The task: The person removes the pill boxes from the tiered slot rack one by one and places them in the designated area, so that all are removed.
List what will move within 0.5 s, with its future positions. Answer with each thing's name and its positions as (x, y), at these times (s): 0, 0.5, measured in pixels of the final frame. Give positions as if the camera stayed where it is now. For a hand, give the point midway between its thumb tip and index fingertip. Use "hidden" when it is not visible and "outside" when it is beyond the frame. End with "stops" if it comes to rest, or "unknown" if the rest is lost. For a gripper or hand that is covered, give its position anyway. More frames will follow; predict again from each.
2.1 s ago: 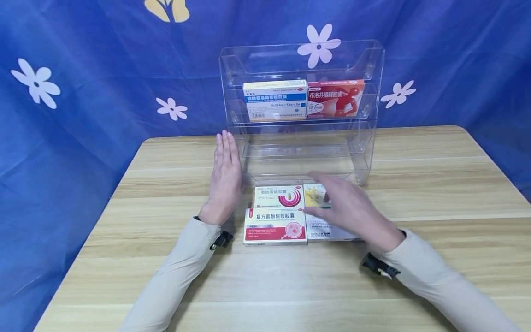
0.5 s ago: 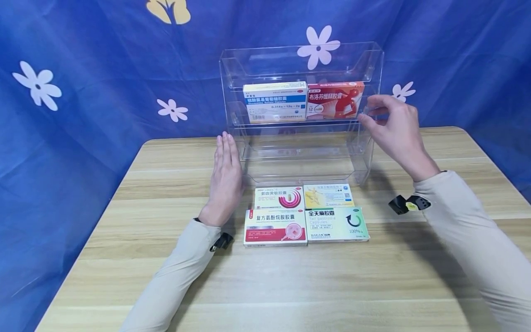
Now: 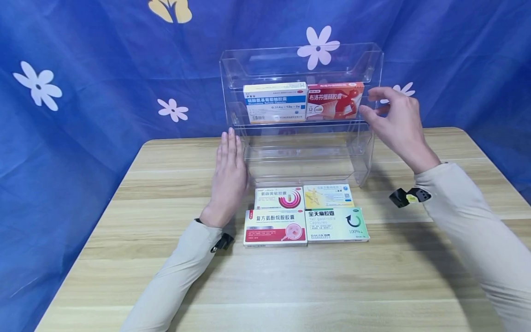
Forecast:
left hand: (227, 153) (238, 153)
right hand: (353, 98) (346, 89)

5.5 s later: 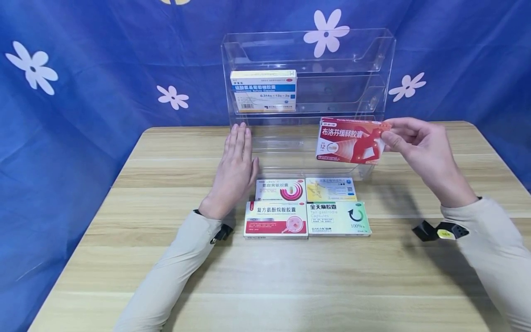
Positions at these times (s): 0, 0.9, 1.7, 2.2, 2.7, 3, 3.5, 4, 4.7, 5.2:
red ibuprofen pill box: (352, 141) (349, 160) (349, 177) (350, 186) (351, 193) (354, 201) (353, 224) (349, 250) (345, 256) (343, 255)
right hand: (370, 129) (365, 148) (364, 166) (364, 174) (366, 179) (369, 186) (365, 209) (361, 232) (359, 242) (359, 242)

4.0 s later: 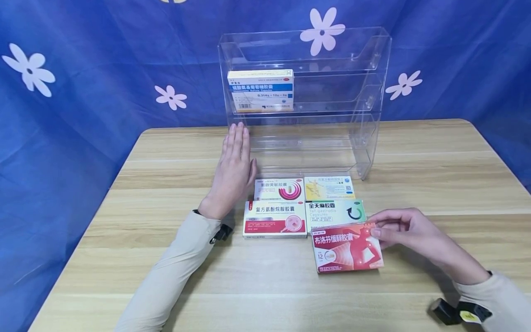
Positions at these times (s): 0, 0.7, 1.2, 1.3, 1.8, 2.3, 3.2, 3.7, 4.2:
red ibuprofen pill box: (347, 248) (343, 254) (341, 253) stops
right hand: (358, 230) (357, 240) (357, 239) (356, 240) (354, 236) (360, 210) (348, 166) (332, 144) (308, 120)

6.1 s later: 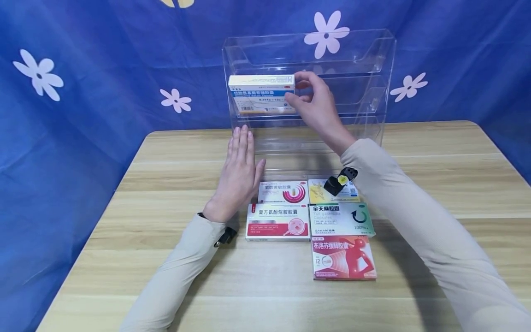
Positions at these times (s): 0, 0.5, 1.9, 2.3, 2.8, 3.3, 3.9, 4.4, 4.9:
blue and white pill box: (263, 95) (263, 92) (303, 121) (304, 133) (304, 150) (301, 182) (290, 222) (278, 255) (275, 268)
right hand: (275, 84) (278, 78) (327, 110) (328, 121) (328, 137) (322, 166) (307, 205) (294, 234) (291, 244)

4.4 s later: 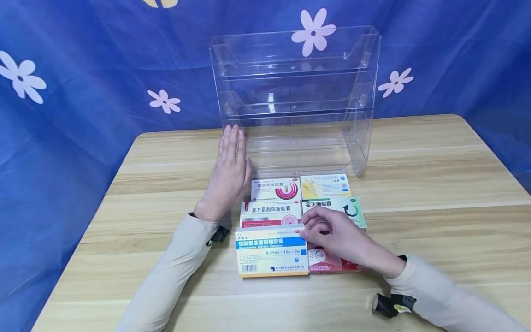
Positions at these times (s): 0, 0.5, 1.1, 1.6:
blue and white pill box: (272, 253) (270, 266) (273, 260) (273, 261)

